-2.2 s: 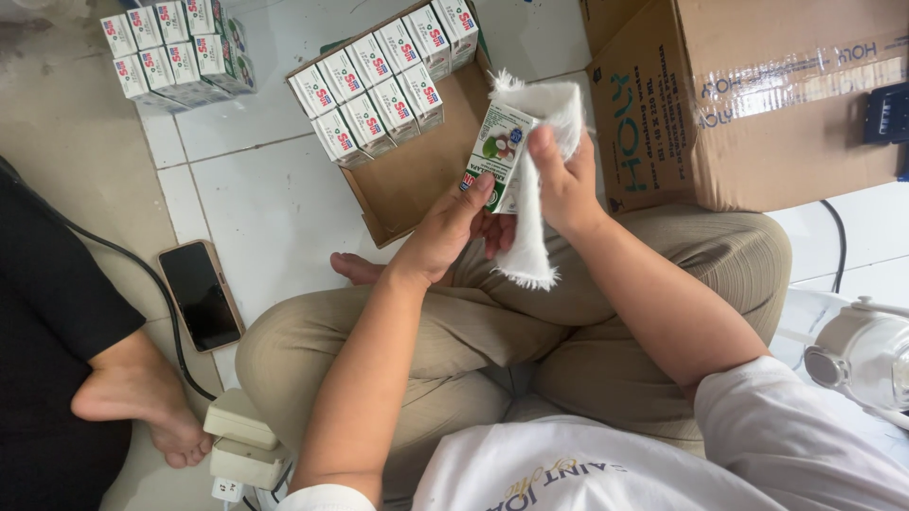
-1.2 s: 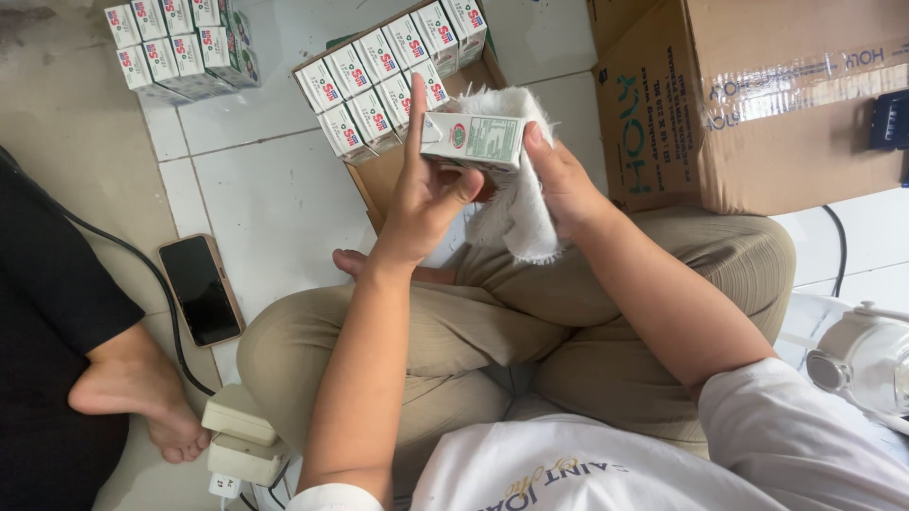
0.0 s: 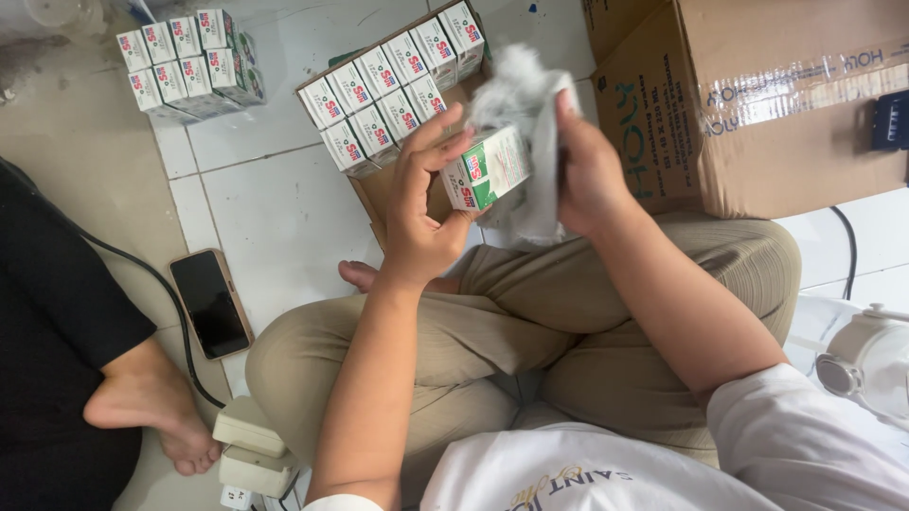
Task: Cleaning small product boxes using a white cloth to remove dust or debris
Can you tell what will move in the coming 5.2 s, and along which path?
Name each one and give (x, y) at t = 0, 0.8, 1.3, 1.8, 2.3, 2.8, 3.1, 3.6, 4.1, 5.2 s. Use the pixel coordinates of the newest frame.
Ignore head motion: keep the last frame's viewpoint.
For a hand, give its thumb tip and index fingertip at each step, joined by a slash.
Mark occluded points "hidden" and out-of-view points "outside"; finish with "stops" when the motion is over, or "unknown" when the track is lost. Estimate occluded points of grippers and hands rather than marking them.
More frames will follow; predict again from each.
small green and white carton: (487, 169) (488, 187) (488, 198) (481, 195) (477, 170) (468, 157) (433, 145) (467, 178) (479, 180) (468, 178)
white fluffy cloth: (528, 139) (472, 169) (503, 172) (497, 146) (533, 134) (559, 90) (565, 81) (526, 153) (499, 134) (485, 143)
left hand: (483, 198)/(468, 148) (479, 193)/(486, 171) (495, 203)/(487, 171) (486, 209)/(475, 165) (481, 194)/(457, 152) (474, 187)/(443, 141) (439, 175)/(389, 127) (505, 204)/(464, 150) (491, 184)/(475, 149) (488, 186)/(462, 146)
right hand: (567, 100)/(519, 101) (471, 193)/(462, 122) (500, 156)/(485, 153) (482, 194)/(514, 90) (563, 112)/(546, 112) (622, 74)/(607, 83) (671, 51)/(619, 33) (539, 170)/(530, 139) (504, 143)/(519, 94) (511, 182)/(518, 191)

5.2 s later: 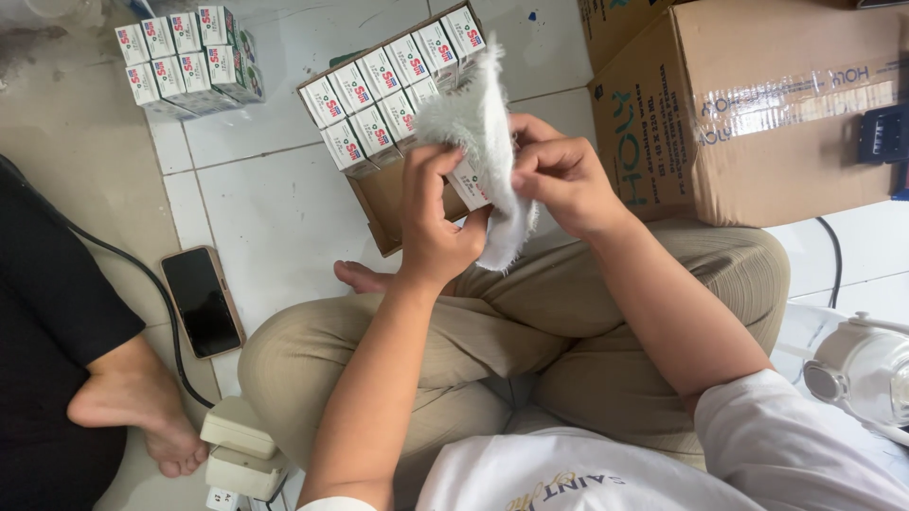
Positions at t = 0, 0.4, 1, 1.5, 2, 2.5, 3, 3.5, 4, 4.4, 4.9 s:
small green and white carton: (470, 183) (488, 192) (475, 208) (475, 160) (467, 169) (460, 168) (493, 179) stops
white fluffy cloth: (487, 149) (498, 159) (505, 169) (539, 151) (521, 149) (516, 183) (551, 163) (544, 156) (536, 148) (537, 138) (528, 162)
left hand: (489, 192)/(465, 151) (482, 207)/(492, 164) (492, 201)/(485, 179) (474, 200)/(424, 150) (441, 172)/(436, 146) (446, 192)/(404, 122) (481, 209)/(465, 132) (487, 185)/(470, 126) (525, 225)/(467, 133) (532, 222)/(474, 135) (513, 202)/(490, 148)
right hand: (513, 188)/(519, 197) (519, 144)/(491, 143) (492, 166)/(497, 157) (557, 121)/(529, 132) (546, 135)/(504, 142) (526, 193)/(492, 171) (563, 192)/(539, 164) (530, 221)/(495, 164) (559, 156)/(501, 160) (525, 135)/(509, 147) (510, 123)/(495, 155)

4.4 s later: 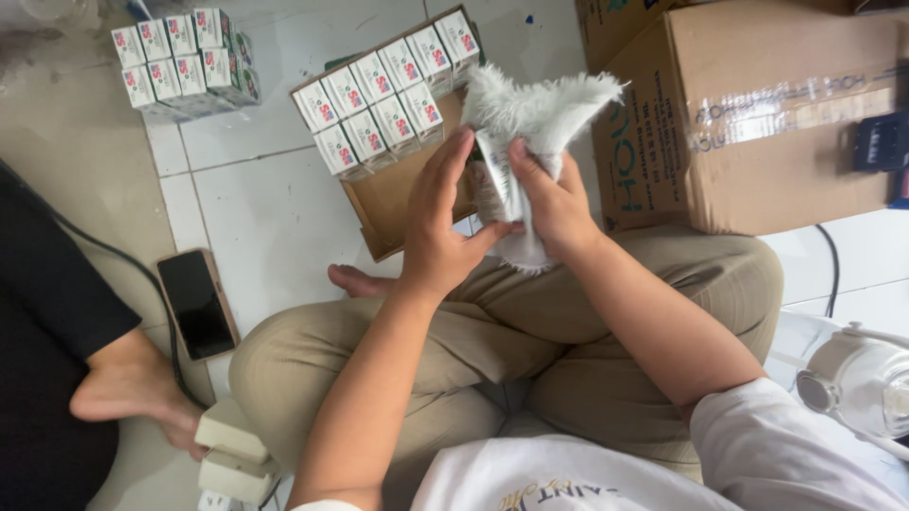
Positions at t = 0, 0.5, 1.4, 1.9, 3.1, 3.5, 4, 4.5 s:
small green and white carton: (494, 179) (495, 178) (476, 164) (452, 161) (445, 192) (423, 167) (429, 178) (427, 181)
white fluffy cloth: (534, 139) (524, 164) (517, 189) (510, 164) (496, 152) (448, 229) (508, 146) (510, 140)
left hand: (528, 223)/(470, 136) (509, 204)/(486, 149) (503, 210)/(458, 116) (445, 156)/(440, 142) (435, 164)/(448, 164) (409, 145)/(418, 152) (417, 156)/(424, 150) (422, 160)/(419, 154)
right hand: (521, 136)/(506, 148) (507, 124)/(491, 156) (493, 151)/(485, 160) (491, 144)/(490, 176) (488, 187)/(474, 162) (470, 229)/(471, 244) (511, 160)/(498, 152) (513, 172)/(509, 178)

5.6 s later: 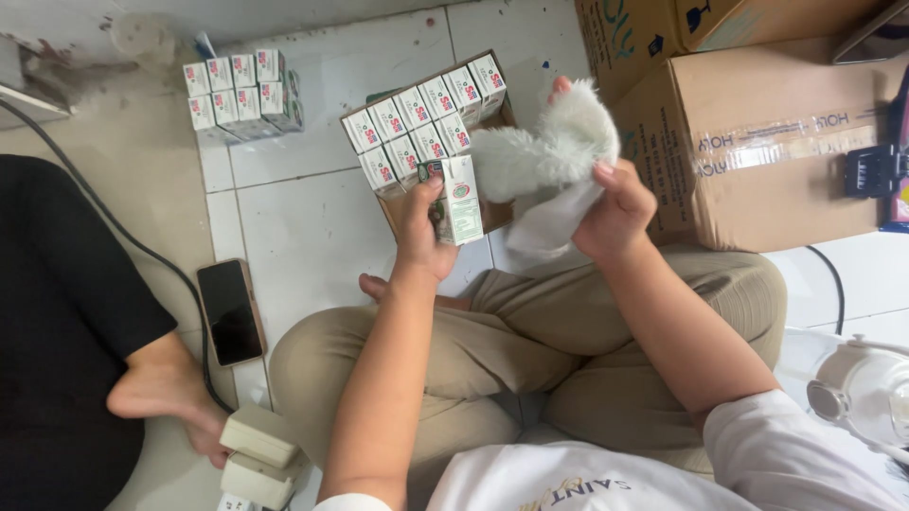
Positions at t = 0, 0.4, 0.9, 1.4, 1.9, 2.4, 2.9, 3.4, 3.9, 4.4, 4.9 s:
small green and white carton: (454, 200) (453, 203) (445, 211) (446, 206) (432, 202) (438, 205) stops
white fluffy cloth: (554, 163) (551, 220) (493, 230) (490, 230) (482, 226) (488, 241) (473, 222) (480, 224) (481, 222) (473, 240) (527, 274)
left hand: (437, 174)/(448, 170) (444, 181)/(444, 167) (463, 203)/(452, 191) (467, 199)/(452, 179) (444, 197)/(429, 172) (463, 212)/(439, 180) (446, 202)/(436, 186) (454, 202)/(446, 191) (459, 212)/(443, 187) (432, 194)/(430, 181) (417, 191)/(427, 171)
right hand: (607, 173)/(578, 169) (551, 195)/(564, 181) (508, 228)/(510, 259) (491, 239)/(496, 272) (486, 236)/(487, 257) (491, 237)/(496, 273) (505, 225)/(502, 267) (506, 235)/(500, 270) (492, 232)/(482, 258) (499, 244)/(495, 275) (552, 275)/(535, 288)

